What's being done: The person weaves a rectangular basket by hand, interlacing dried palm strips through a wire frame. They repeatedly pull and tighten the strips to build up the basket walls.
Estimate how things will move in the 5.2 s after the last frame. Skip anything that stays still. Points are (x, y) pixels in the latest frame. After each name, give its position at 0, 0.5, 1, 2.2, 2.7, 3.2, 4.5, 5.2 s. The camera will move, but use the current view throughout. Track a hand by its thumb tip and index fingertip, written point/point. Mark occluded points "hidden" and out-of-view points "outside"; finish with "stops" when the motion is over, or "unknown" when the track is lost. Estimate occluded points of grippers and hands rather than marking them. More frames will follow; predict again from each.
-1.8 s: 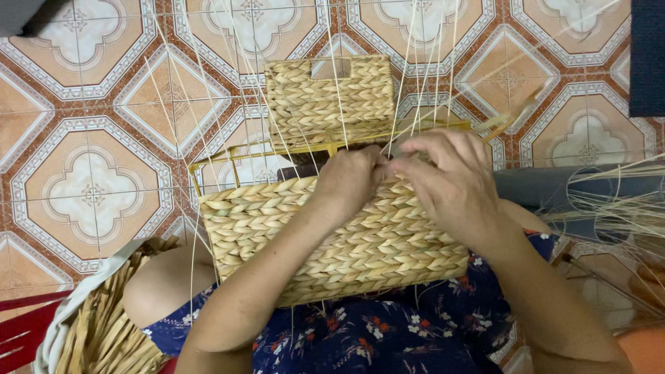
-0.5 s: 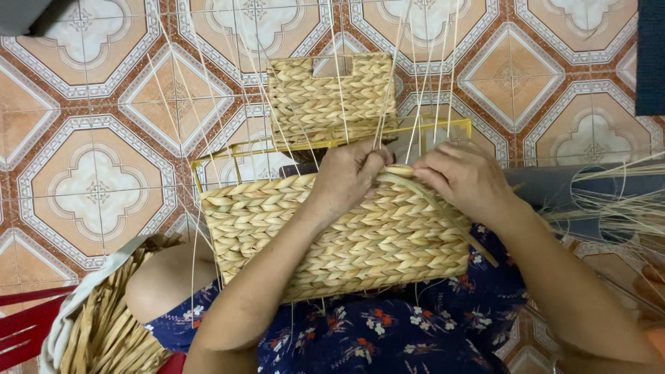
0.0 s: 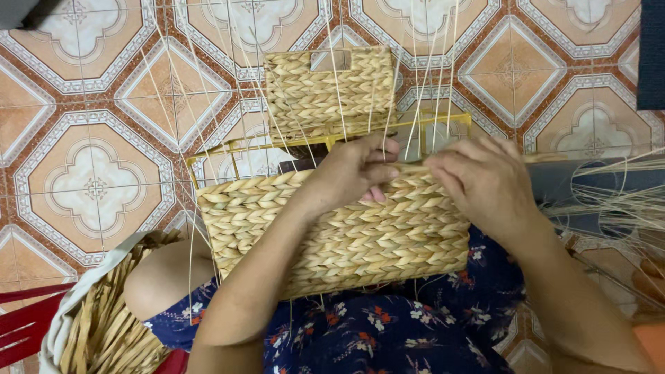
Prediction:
dried palm weaving strip: (457, 160) (421, 174) (439, 161) (465, 102) (449, 177) (448, 163) (462, 161) hidden
left hand: (392, 172)/(397, 161) (386, 152)/(387, 151) (404, 163)/(409, 153) (408, 164)/(407, 149) (417, 165)/(423, 165) (394, 149)/(394, 140) (429, 152)/(430, 154) (24, 303)/(13, 298)
right hand: (427, 177)/(428, 167) (426, 132)/(421, 132) (445, 167)/(446, 150) (417, 145)/(415, 142) (440, 167)/(445, 146) (454, 176)/(462, 164) (471, 159)/(482, 157) unknown

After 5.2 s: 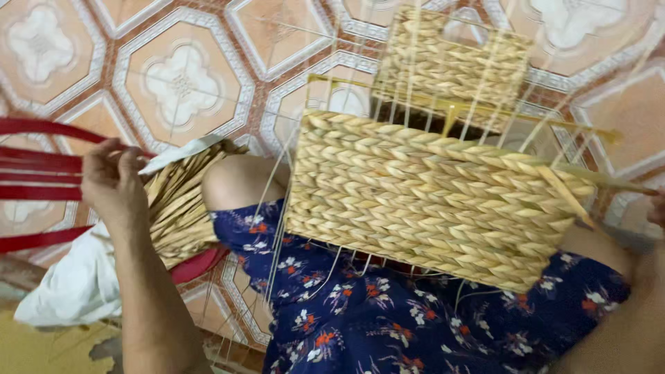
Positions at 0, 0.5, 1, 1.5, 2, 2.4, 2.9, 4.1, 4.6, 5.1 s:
large woven basket on yellow wire frame: (428, 195) (428, 195) (428, 195) (428, 195) (406, 192) (409, 196) (409, 197) (403, 197) (412, 195) (412, 195)
dried palm weaving strip: hidden hidden (602, 184) outside hidden hidden hidden hidden hidden hidden
long dried palm strip: hidden (159, 195) (209, 122) (657, 256) outside outside outside (651, 159) (592, 231) (587, 195)
left hand: (134, 150)/(126, 142) (190, 186)/(186, 180) (207, 139)/(206, 138) (551, 200)/(554, 193) (544, 156)/(538, 153) (542, 169)/(540, 166) (557, 181)/(551, 175) (565, 166)/(558, 170) (577, 157)/(575, 153) (575, 176)/(588, 152)

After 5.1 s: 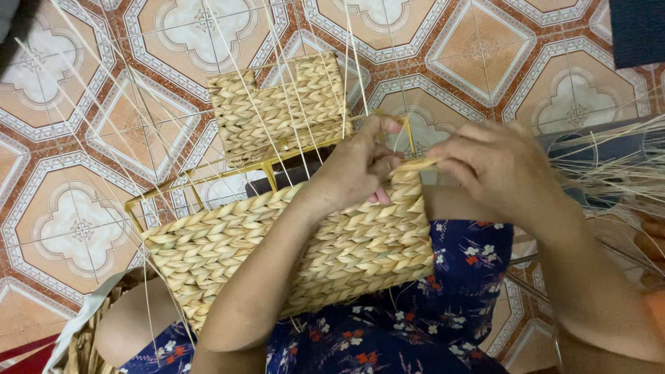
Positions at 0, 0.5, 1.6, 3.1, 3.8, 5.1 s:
large woven basket on yellow wire frame: (291, 243) (291, 243) (296, 241) (301, 234) (299, 227) (296, 233)
long dried palm strip: (426, 163) (368, 91) (416, 144) (474, 121) stops
left hand: (392, 164)/(394, 137) (406, 166)/(392, 161) (385, 148)/(387, 143) (323, 195)/(326, 176) (308, 205)/(312, 193) (301, 208)/(307, 196)
right hand: (434, 166)/(432, 155) (405, 156)/(399, 145) (415, 120)/(410, 129) (503, 141)/(487, 142) (565, 159)/(568, 148) (599, 161)/(601, 152)

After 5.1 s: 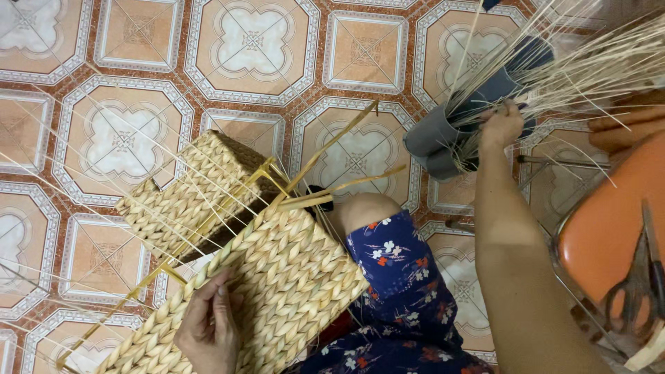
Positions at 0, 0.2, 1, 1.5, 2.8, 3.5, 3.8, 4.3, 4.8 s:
thin pale reed: hidden hidden hidden hidden (319, 297) outside (321, 372) (281, 285) (275, 233)
left hand: (220, 286)/(223, 273) (220, 286)/(223, 272) (221, 281)/(225, 270) (221, 277)/(225, 264) outside/(270, 357) (273, 318)/(280, 291) (277, 309)/(289, 285) (168, 306)/(198, 287) (186, 272)/(213, 250)
right hand: (505, 102)/(505, 93) (508, 102)/(505, 93) (505, 96)/(501, 103) (512, 91)/(514, 94) (334, 234)/(316, 238) (315, 314)/(303, 311) (310, 317)/(304, 315) (323, 263)/(321, 265) (337, 210)/(334, 212)

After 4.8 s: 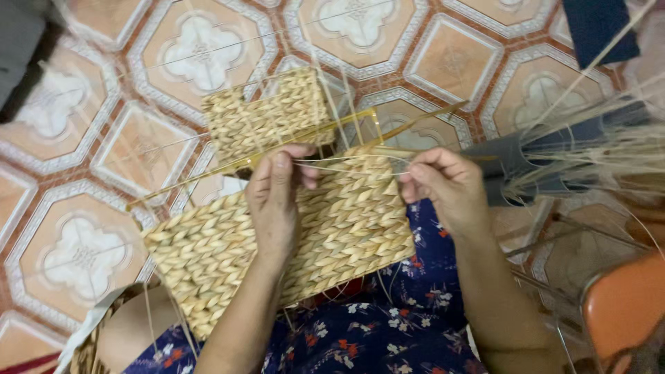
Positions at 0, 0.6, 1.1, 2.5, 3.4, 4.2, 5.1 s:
thin pale reed: (359, 161) (311, 189) (289, 214) (300, 200) (301, 185) hidden hidden
long thin pale reed: hidden hidden (557, 146) (596, 148) (290, 167) (307, 155) (314, 156)
left hand: (280, 157)/(303, 152) (276, 165)/(285, 146) (252, 181)/(264, 166) (295, 184)/(309, 168) (270, 156)/(284, 150) (254, 146)/(262, 146) (246, 145)/(257, 140)
right hand: (413, 166)/(410, 168) (524, 140)/(513, 137) (521, 153)/(527, 151) outside/(647, 47) (371, 218)/(347, 196) (533, 212)/(514, 208) (542, 153)/(536, 156)

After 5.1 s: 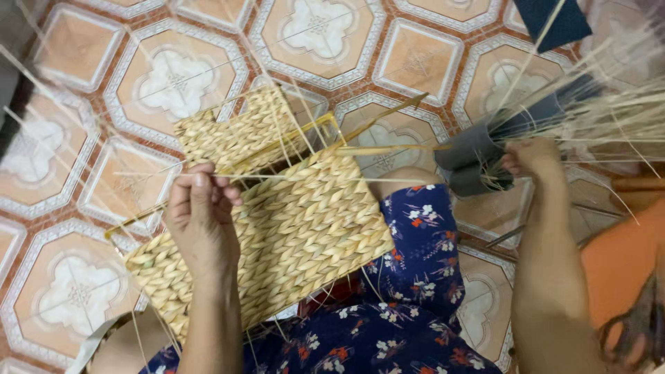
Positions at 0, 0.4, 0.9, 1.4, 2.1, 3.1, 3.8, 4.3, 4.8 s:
large woven basket on yellow wire frame: (260, 239) (260, 239) (260, 239) (260, 239) (260, 239) (260, 239) (260, 239) (256, 254) (259, 248)
long thin pale reed: (270, 178) (256, 185) (318, 278) (320, 273) (311, 238) (301, 244) (352, 157) (504, 85) (397, 101)
left hand: (197, 176)/(208, 170) (211, 180)/(230, 176) (276, 218)/(288, 199) (287, 228)/(295, 202) (262, 201)/(270, 199) (268, 184)/(279, 192) (262, 142)/(277, 139) (329, 148)/(326, 148) (335, 134)/(334, 129)
right hand: (507, 143)/(503, 146) (377, 200)/(356, 189) (320, 228)/(304, 228) (311, 231)/(306, 232) (318, 232)/(317, 233) (397, 112)/(391, 112) (371, 149)/(365, 147) (527, 75)/(526, 79) (397, 109)/(397, 111)

